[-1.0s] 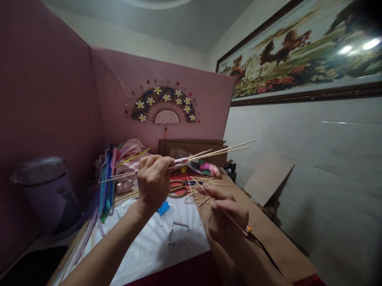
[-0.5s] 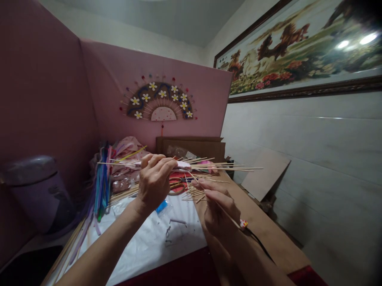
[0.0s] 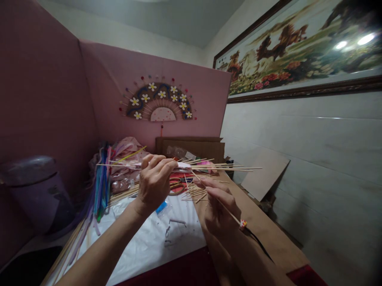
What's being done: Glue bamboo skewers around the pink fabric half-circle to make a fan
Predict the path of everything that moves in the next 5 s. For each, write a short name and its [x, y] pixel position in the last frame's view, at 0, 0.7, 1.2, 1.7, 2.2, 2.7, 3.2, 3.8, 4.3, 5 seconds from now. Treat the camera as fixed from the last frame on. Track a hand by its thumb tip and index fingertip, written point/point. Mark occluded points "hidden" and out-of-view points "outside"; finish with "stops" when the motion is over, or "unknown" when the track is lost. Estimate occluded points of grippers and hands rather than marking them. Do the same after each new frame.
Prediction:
pink fabric half-circle fan with skewer ribs: [178, 166] [179, 166] [176, 164] [170, 159] [171, 161] [174, 162] [180, 166] [182, 168] [182, 169] [186, 172]
single bamboo skewer: [217, 199] [221, 187] [213, 187] [215, 193] [213, 202] [207, 200] [204, 203] stops
left hand: [174, 167]/[180, 167] [175, 167]/[179, 167] [172, 165]/[174, 163] [166, 162]/[163, 158] [173, 166]/[161, 159] [175, 168]/[168, 163] [177, 172]/[173, 168] [180, 176]/[175, 170] [182, 180]/[174, 170] [186, 181]/[177, 174]
right hand: [209, 195]/[208, 191] [214, 186]/[215, 183] [207, 188]/[209, 182] [208, 191]/[207, 187] [204, 199]/[203, 193] [197, 211]/[196, 204] [196, 213]/[192, 205] [198, 218]/[192, 207] [197, 212]/[187, 205] [201, 209]/[195, 200]

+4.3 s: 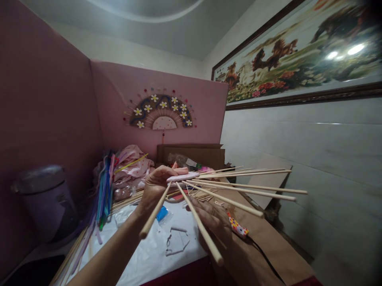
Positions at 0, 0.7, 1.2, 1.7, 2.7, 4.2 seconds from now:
pink fabric half-circle fan with skewer ribs: [183, 176] [187, 180] [183, 175] [181, 173] [164, 165] [170, 171]
single bamboo skewer: [204, 210] [207, 209] [215, 207] [223, 205] [187, 267] [199, 200]
left hand: [184, 187]/[175, 178] [187, 188]/[179, 181] [182, 180]/[177, 177] [182, 181]/[174, 176] [158, 165]/[155, 163] [161, 169]/[165, 164]
right hand: [198, 218]/[188, 211] [202, 215]/[196, 206] unknown

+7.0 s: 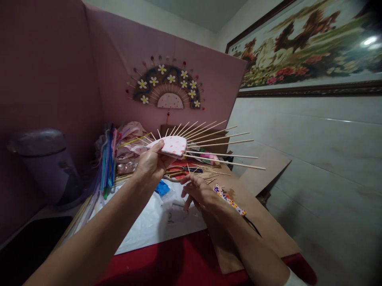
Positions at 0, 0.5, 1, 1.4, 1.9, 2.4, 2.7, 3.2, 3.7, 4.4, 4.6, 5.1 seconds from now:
pink fabric half-circle fan with skewer ribs: [171, 145] [171, 147] [172, 147] [172, 148] [172, 148] [172, 148] [173, 149] [184, 159] [186, 161] [183, 154] [185, 153] [181, 153]
left hand: [164, 142]/[169, 138] [163, 142]/[168, 138] [164, 143]/[168, 137] [164, 144]/[169, 139] [165, 144]/[168, 139] [165, 144]/[169, 139] [166, 146]/[170, 140] [178, 154]/[182, 151] [180, 156]/[185, 153] [179, 149]/[179, 151] [186, 148]/[184, 152] [197, 170]/[211, 164]
right hand: [180, 188]/[181, 184] [182, 190]/[177, 174] [182, 190]/[181, 166] [188, 176]/[184, 182] [193, 187]/[185, 175] [185, 176]/[184, 175] [193, 174]/[191, 169] [197, 175]/[199, 164] [203, 176]/[197, 171] [199, 174]/[191, 183] [199, 168]/[194, 176] [205, 163]/[200, 173]

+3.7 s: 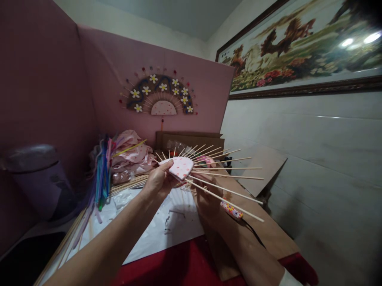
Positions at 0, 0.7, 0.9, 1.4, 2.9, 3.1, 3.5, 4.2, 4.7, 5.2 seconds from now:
pink fabric half-circle fan with skewer ribs: [180, 168] [176, 160] [178, 160] [173, 160] [184, 158] [184, 158] [185, 158] [186, 167] stops
floral hot glue gun: [230, 209] [230, 209] [230, 209] [230, 209] [218, 200] [218, 198] [240, 186] [224, 181] [219, 181] [218, 181]
left hand: [174, 163]/[178, 160] [172, 156]/[172, 158] [177, 155]/[177, 158] [190, 176]/[203, 169] [182, 167]/[186, 155] [181, 166]/[188, 153] [178, 164]/[188, 155] [189, 170]/[191, 166] [191, 172]/[191, 169] [190, 172]/[192, 170]
right hand: [196, 182]/[190, 177] [191, 180]/[185, 189] [192, 174]/[188, 182] [198, 168]/[194, 178] [221, 210]/[219, 198] [220, 201]/[216, 196] [235, 194]/[238, 197] [216, 194]/[214, 202] [211, 193]/[224, 214] [211, 193]/[226, 213]

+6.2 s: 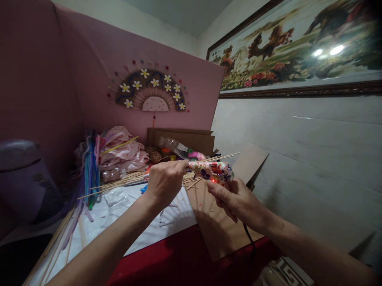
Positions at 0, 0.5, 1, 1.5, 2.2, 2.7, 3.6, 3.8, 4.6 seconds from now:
floral hot glue gun: [213, 171] [217, 170] [217, 170] [221, 171] [223, 169] [225, 170] [225, 170] [227, 170] [231, 170]
right hand: [209, 183]/[220, 201] [213, 182]/[223, 198] [213, 184]/[226, 200] [215, 181]/[228, 200] [217, 180]/[228, 198] [218, 181]/[231, 202] [218, 181]/[231, 203] [218, 180]/[231, 202] [223, 183]/[230, 199]

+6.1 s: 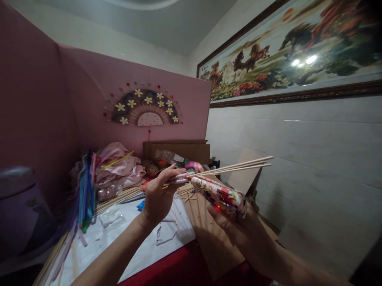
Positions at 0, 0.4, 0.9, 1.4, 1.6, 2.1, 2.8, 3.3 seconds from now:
right hand: [210, 210]/[201, 197] [210, 211]/[208, 217] [209, 211]/[201, 198] [209, 211]/[200, 201] [209, 211]/[200, 202] [211, 210]/[205, 214] [212, 210]/[203, 200] [210, 206]/[209, 207]

